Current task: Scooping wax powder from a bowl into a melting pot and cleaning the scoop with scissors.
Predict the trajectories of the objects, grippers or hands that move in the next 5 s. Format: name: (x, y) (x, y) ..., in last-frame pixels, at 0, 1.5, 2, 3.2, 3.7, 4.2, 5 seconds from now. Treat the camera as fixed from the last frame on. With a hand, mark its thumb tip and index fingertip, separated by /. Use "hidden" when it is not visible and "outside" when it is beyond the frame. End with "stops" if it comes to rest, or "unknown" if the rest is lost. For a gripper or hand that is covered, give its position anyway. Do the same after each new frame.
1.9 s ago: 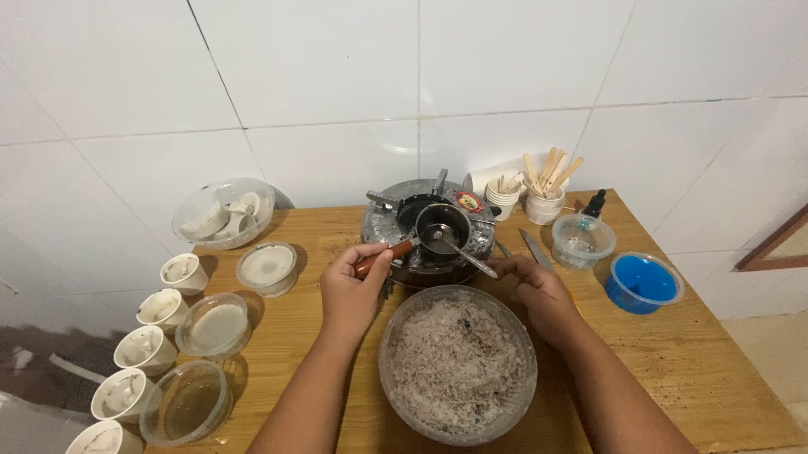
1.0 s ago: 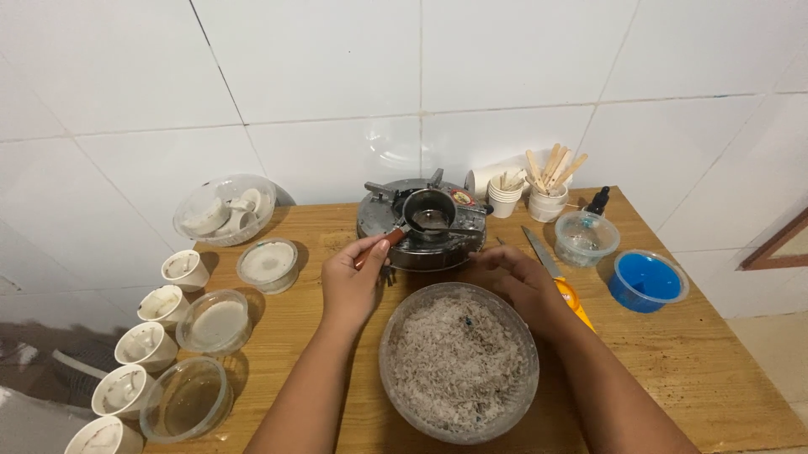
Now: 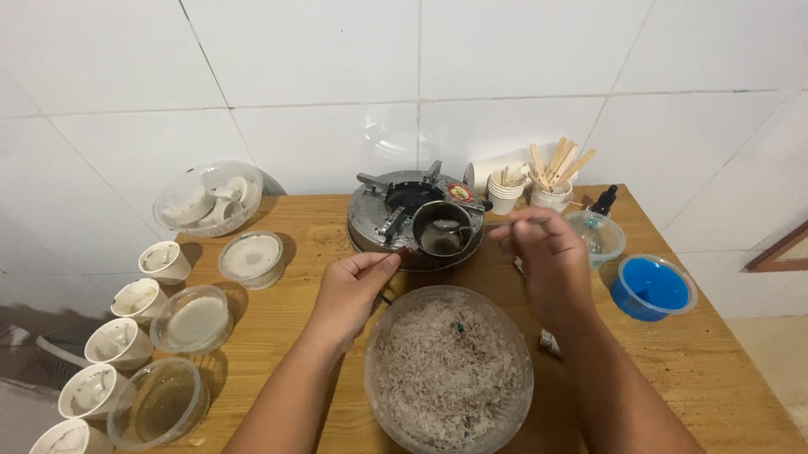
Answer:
small metal melting pot with wooden handle: (442, 231) (422, 245) (428, 256) (438, 271) (436, 269) (422, 255) (422, 257)
metal spoon: (475, 226) (457, 308) (473, 300) (462, 272) (483, 270) (451, 321) (468, 310)
left hand: (398, 258)/(400, 258) (365, 265)/(370, 256) (368, 268)/(370, 263) (375, 273)/(374, 273) (371, 270)/(372, 270) (360, 264)/(361, 266) (359, 262)/(362, 265)
right hand: (523, 222)/(513, 216) (485, 255)/(471, 275) (514, 239)/(503, 259) (523, 238)/(507, 253) (560, 223)/(535, 236) (523, 265)/(498, 289) (492, 249)/(482, 285)

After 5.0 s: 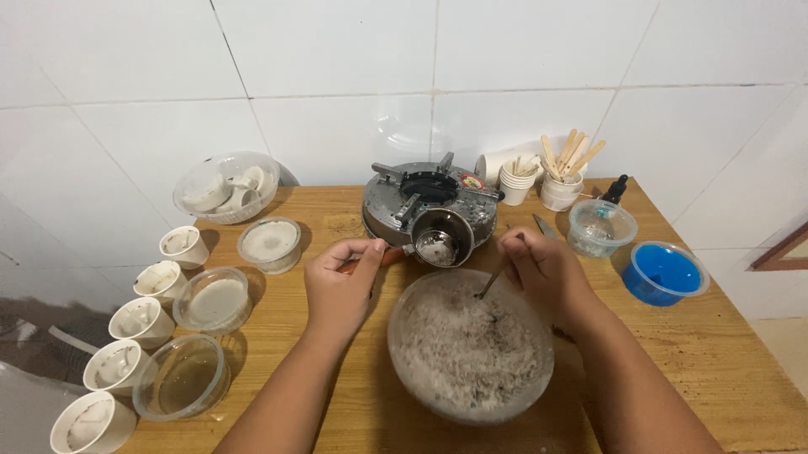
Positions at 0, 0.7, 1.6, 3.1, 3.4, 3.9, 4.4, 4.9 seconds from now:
small metal melting pot with wooden handle: (441, 238) (436, 225) (455, 238) (442, 228) (440, 229) (441, 228) (459, 246) (452, 244)
metal spoon: (495, 275) (505, 258) (506, 246) (505, 267) (505, 267) (507, 264) (506, 245) (514, 228)
large clear bowl of wax powder: (470, 346) (476, 328) stops
left hand: (379, 242)/(382, 245) (376, 239)/(385, 242) (389, 244)/(399, 247) (391, 246)/(388, 245) (388, 245)/(387, 244) (391, 247)/(387, 244) (414, 258)/(401, 248) (395, 250)/(394, 247)
right hand: (509, 231)/(498, 267) (527, 224)/(510, 246) (559, 203)/(534, 224) (526, 227)/(512, 252) (525, 231)/(511, 254) (535, 219)/(522, 243) (554, 212)/(534, 226) (596, 204)/(559, 218)

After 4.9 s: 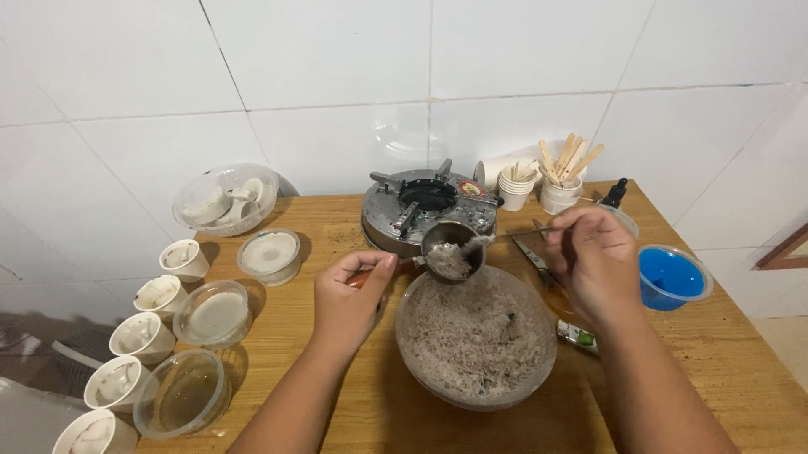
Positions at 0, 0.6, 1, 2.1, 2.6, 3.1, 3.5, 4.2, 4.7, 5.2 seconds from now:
small metal melting pot with wooden handle: (451, 252) (430, 235) (432, 238) (458, 258) (458, 259) (443, 249) (446, 251) (444, 247) (451, 255) (460, 265)
metal spoon: (513, 235) (495, 269) (498, 274) (504, 257) (501, 238) (506, 271) (502, 279) (504, 275) (506, 271) (496, 240)
left hand: (393, 260)/(392, 257) (376, 250)/(375, 251) (377, 252)/(377, 253) (397, 263)/(397, 259) (395, 262)/(397, 260) (380, 252)/(386, 251) (391, 256)/(393, 253) (384, 254)/(388, 252) (387, 255)/(395, 256) (389, 258)/(400, 261)
right hand: (594, 210)/(558, 224) (521, 239)/(506, 257) (521, 236)/(505, 265) (545, 214)/(533, 236) (555, 217)/(533, 225) (526, 247)/(520, 253) (519, 239)/(513, 270) (523, 231)/(515, 257) (539, 220)/(525, 244) (548, 217)/(526, 233)

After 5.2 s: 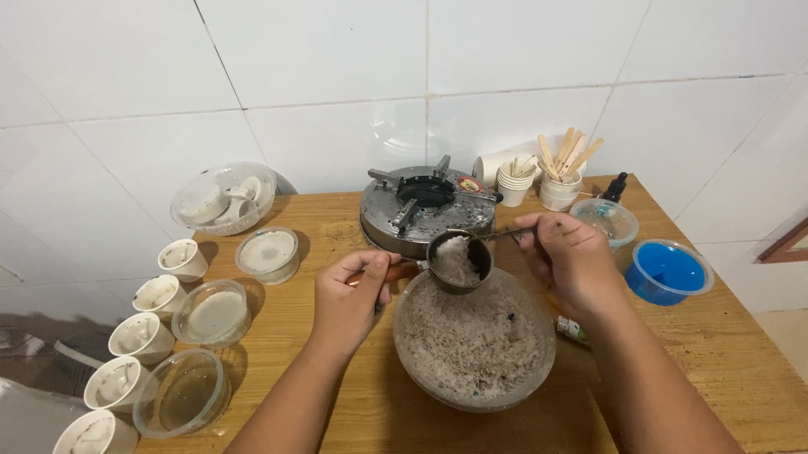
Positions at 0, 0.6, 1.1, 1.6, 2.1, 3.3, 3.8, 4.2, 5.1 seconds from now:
small metal melting pot with wooden handle: (458, 261) (440, 247) (442, 250) (442, 250) (444, 251) (434, 247) (434, 250) (443, 255) (447, 250)
metal spoon: (495, 236) (510, 262) (501, 279) (503, 276) (509, 269) (507, 260) (492, 269) (506, 274) (515, 267)
left hand: (387, 255)/(398, 258) (371, 244)/(384, 251) (378, 246)/(388, 253) (375, 246)/(385, 252) (379, 248)/(389, 255) (358, 247)/(370, 238) (358, 249)/(359, 228) (366, 252)/(371, 235) (370, 251)/(380, 242)
right hand: (547, 212)/(525, 228) (553, 214)/(535, 241) (513, 240)/(509, 271) (516, 236)/(508, 264) (536, 217)/(526, 243) (561, 212)/(541, 238) (518, 238)/(508, 257) (522, 230)/(511, 261) (536, 215)/(530, 243)

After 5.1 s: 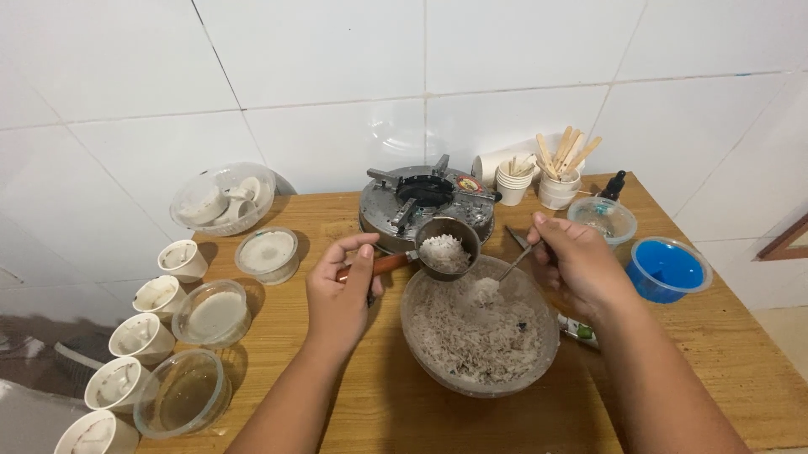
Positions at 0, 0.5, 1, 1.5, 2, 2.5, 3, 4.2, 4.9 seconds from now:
small metal melting pot with wooden handle: (446, 248) (452, 258) (455, 261) (453, 261) (447, 257) (431, 245) (437, 249) (443, 247) (458, 263)
metal spoon: (514, 265) (509, 254) (496, 236) (500, 256) (530, 239) (494, 251) (503, 269) (512, 262) (497, 235)
left hand: (369, 250)/(379, 241) (380, 252)/(393, 249) (376, 250)/(391, 250) (376, 252)/(391, 248) (369, 251)/(384, 243) (354, 247)/(366, 232) (362, 249)/(375, 236) (369, 248)/(380, 239) (380, 253)/(393, 248)
right hand: (534, 213)/(529, 241) (549, 207)/(536, 231) (549, 217)/(530, 227) (556, 230)/(531, 249) (620, 199)/(578, 219) (529, 237)/(509, 246) (531, 220)/(516, 253) (540, 209)/(531, 239) (551, 209)/(522, 222)

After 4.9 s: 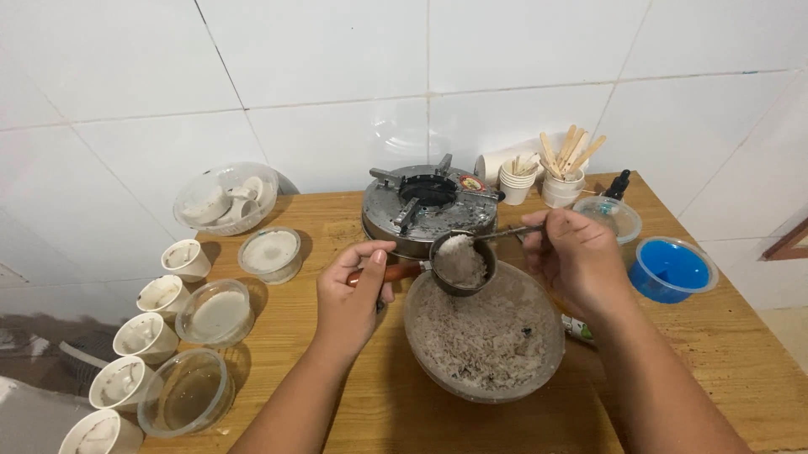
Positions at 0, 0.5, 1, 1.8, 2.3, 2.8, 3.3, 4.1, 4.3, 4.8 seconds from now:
small metal melting pot with wooden handle: (461, 262) (453, 256) (443, 252) (443, 249) (448, 247) (460, 258) (452, 254) stops
metal spoon: (500, 235) (523, 238) (517, 259) (508, 275) (515, 270) (507, 238) (499, 240) (491, 233) (490, 239) (495, 239)
left hand: (382, 252)/(395, 247) (376, 249)/(389, 243) (367, 249)/(380, 240) (367, 248)/(380, 241) (372, 248)/(385, 245) (383, 251)/(396, 252) (367, 248)/(384, 243) stops
right hand: (555, 208)/(525, 221) (595, 204)/(559, 224) (561, 208)/(544, 239) (521, 233)/(515, 260) (538, 217)/(533, 244) (560, 201)/(535, 224) (558, 209)/(541, 230) (539, 225)/(531, 228) (528, 238)/(519, 230) (526, 232)/(521, 220)

